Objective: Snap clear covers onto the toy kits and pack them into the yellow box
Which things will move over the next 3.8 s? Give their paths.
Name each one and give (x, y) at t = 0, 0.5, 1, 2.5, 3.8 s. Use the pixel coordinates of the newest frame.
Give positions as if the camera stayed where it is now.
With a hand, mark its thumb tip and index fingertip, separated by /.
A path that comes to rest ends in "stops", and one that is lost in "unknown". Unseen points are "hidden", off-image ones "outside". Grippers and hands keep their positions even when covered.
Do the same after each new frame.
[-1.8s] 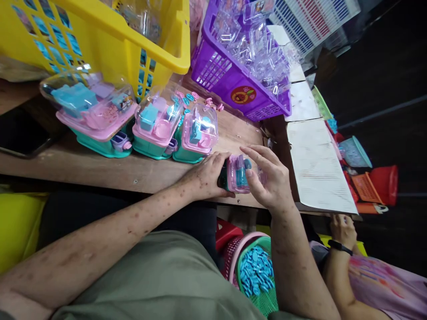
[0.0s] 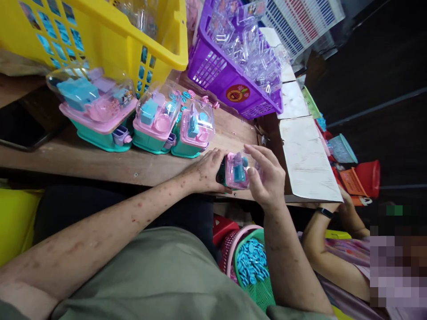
green toy kit base: (222, 172) (222, 171) (223, 171) (231, 170) (220, 175)
pink toy kit top with clear cover: (238, 171) (238, 170) (238, 169) (269, 160) (238, 173)
left hand: (232, 194)/(232, 157) (232, 195)/(232, 156) (232, 194)/(233, 155) (222, 189)/(227, 153) (228, 201)/(232, 152)
right hand: (249, 166)/(245, 145) (239, 161)/(231, 145) (238, 159)/(230, 144) (248, 172)/(274, 150) (231, 191)/(244, 156)

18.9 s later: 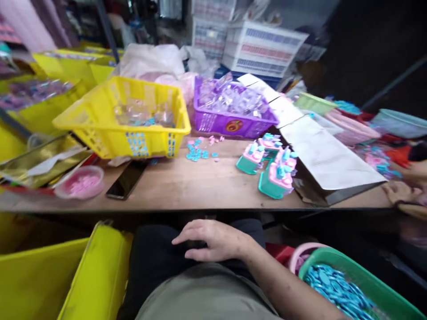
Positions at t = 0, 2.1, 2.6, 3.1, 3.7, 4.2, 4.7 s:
pink and teal toy kit: (251, 158) (189, 178) (189, 182) (191, 182) (194, 183) (193, 182) (161, 175)
clear plastic cover: hidden (223, 100) (189, 171) (184, 173) (185, 175) (187, 176) (160, 167)
pink and teal toy kit: (276, 180) (276, 180) (276, 180) (276, 180) (276, 180) (276, 180) (252, 181)
right hand: (182, 259)/(170, 246) (209, 93)/(208, 94) (176, 158)/(174, 156) (178, 171)/(173, 163) (179, 174)/(175, 167) (183, 173)/(181, 165) (210, 152)/(212, 141)

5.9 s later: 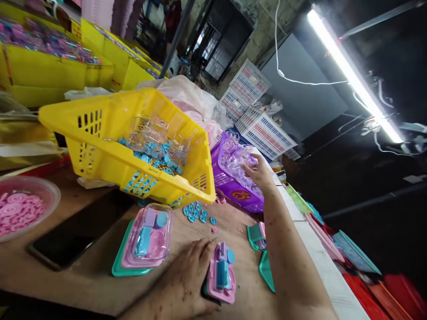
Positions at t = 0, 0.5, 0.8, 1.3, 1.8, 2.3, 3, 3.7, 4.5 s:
clear plastic cover: (249, 163) (238, 252) (241, 246) (230, 269) (225, 269) (226, 274) (224, 274) (227, 276) (228, 276)
left hand: outside/(219, 245) (216, 311)/(216, 234) (217, 310)/(219, 239) (217, 309)/(218, 239) (217, 303)/(216, 241) (217, 313)/(217, 246) (217, 313)/(217, 248) (227, 319)/(217, 248) (227, 319)/(217, 249)
right hand: (241, 163)/(247, 156) (248, 249)/(241, 223) (234, 251)/(236, 226) (235, 259)/(230, 240) (221, 263)/(223, 241) (222, 263)/(218, 245) (219, 265)/(218, 249) (224, 262)/(222, 250) (222, 263)/(219, 248)

